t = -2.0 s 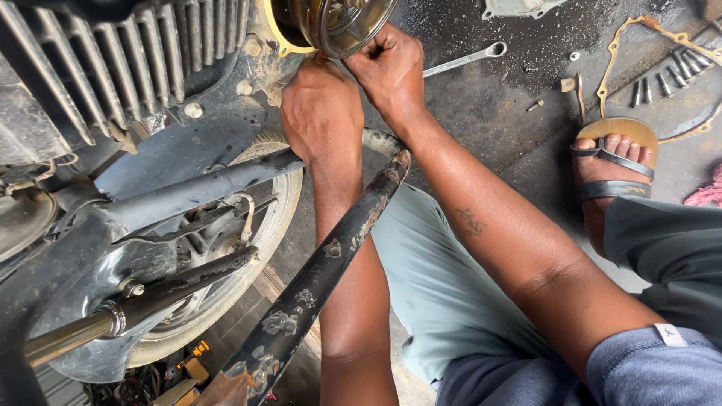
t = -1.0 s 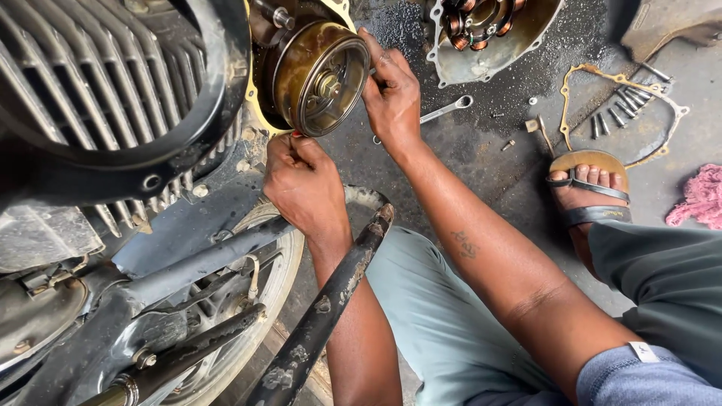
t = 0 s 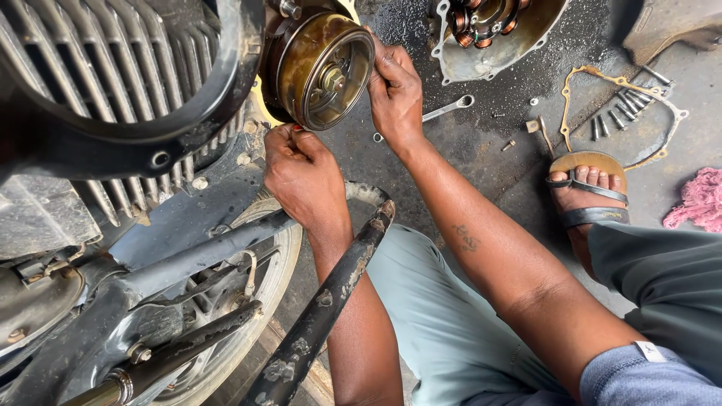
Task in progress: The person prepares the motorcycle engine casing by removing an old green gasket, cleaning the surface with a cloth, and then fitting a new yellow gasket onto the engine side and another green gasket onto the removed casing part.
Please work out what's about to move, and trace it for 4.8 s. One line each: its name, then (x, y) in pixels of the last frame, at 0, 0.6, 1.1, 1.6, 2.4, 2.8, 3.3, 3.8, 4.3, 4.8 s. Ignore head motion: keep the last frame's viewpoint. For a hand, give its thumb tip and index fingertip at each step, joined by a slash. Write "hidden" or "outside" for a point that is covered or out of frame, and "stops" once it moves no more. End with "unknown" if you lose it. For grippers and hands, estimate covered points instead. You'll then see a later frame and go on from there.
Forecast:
pink cleaning rag: (699, 201) (699, 201) (699, 201) (699, 201) (699, 201) outside (504, 98) (480, 59) (463, 30) (496, 135)
new yellow gasket: (257, 92) (250, 88) (246, 87) (228, 87) (237, 87) (237, 87) (237, 87) (237, 87) (237, 87) hidden
left hand: (298, 128)/(300, 130) (295, 133)/(298, 132) (286, 142)/(280, 126) (282, 142)/(281, 132) (327, 236)/(304, 213) (349, 226)/(336, 213) (297, 248)/(295, 236) (292, 277)/(292, 263) (292, 246)/(292, 237) (370, 168)/(340, 200)
right hand: (367, 67)/(367, 33) (381, 58)/(375, 24) (389, 37)/(361, 8) (386, 34)/(359, 32) (530, 76)/(550, 63) outside outside (489, 89)/(494, 78) (506, 5)/outside (567, 70)/(549, 48)

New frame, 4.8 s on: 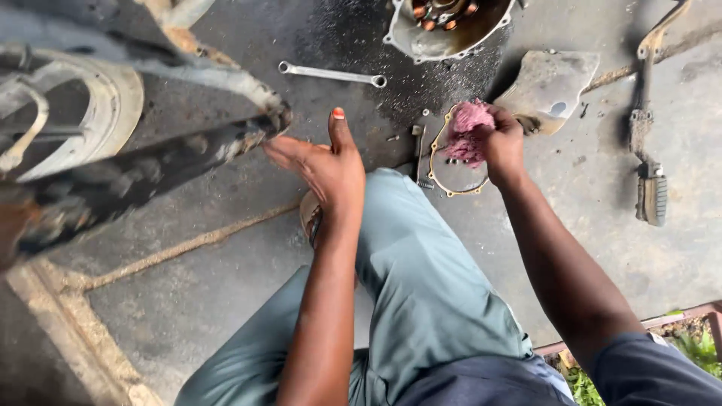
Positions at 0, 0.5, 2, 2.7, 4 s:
pink cleaning rag: (468, 132) (416, 118) (612, 137) (423, 118) (433, 23)
small wad of pink rag: hidden hidden (214, 226) (301, 200) (301, 200)
metal engine cover with stator coils: (448, 23) (448, 23) (448, 23) (448, 23) (412, 33)
left hand: (334, 108)/(280, 122) (394, 99)/(398, 96) (191, 212)/(194, 214) (422, 113)/(433, 101) (407, 53)/(393, 15)
right hand: (473, 131)/(470, 110) (409, 137)/(412, 107) (650, 108)/(636, 115) (472, 103)/(463, 107) (424, 77)/(439, 27)

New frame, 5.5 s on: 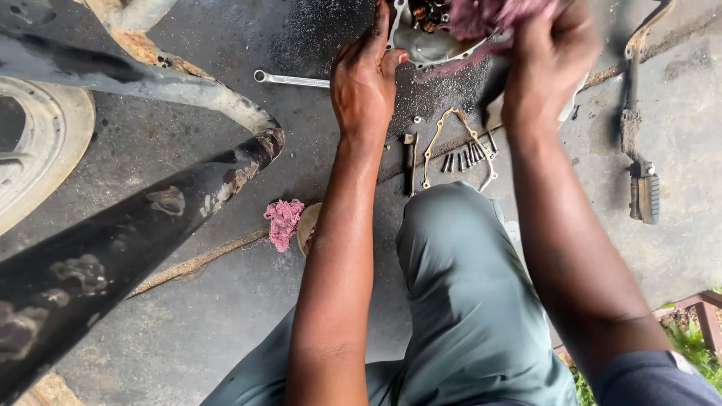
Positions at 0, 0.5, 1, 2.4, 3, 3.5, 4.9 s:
pink cleaning rag: (493, 17) (402, 11) hidden (439, 71) (459, 35) (413, 83) (454, 123)
metal engine cover with stator coils: (434, 30) (500, 23) (452, 24) (433, 32) (426, 42) (442, 38) hidden
left hand: (400, 52)/(382, 2) (388, 46)/(391, 9) (405, 42)/outside (396, 40)/(393, 9) (392, 43)/(389, 21) (398, 46)/(378, 4) (394, 43)/(387, 48)
right hand: (531, 9)/(521, 24) (420, 34)/(418, 32) unknown

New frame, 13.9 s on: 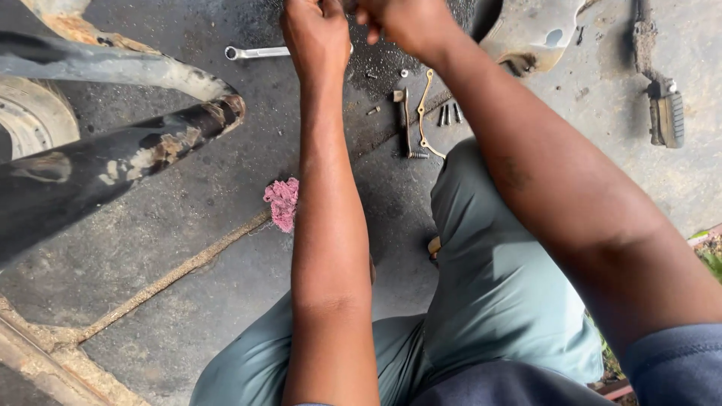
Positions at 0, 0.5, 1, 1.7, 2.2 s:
left hand: outside/(330, 3) outside outside/(323, 7) outside outside
right hand: (360, 5)/(361, 10) outside outside outside outside

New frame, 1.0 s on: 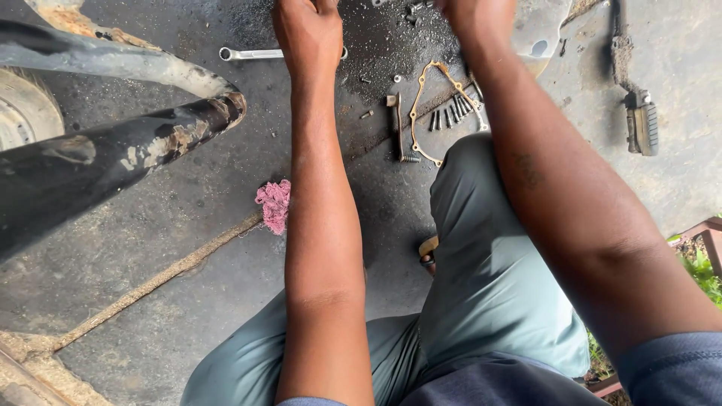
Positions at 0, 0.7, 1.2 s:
left hand: outside/(321, 13) outside outside

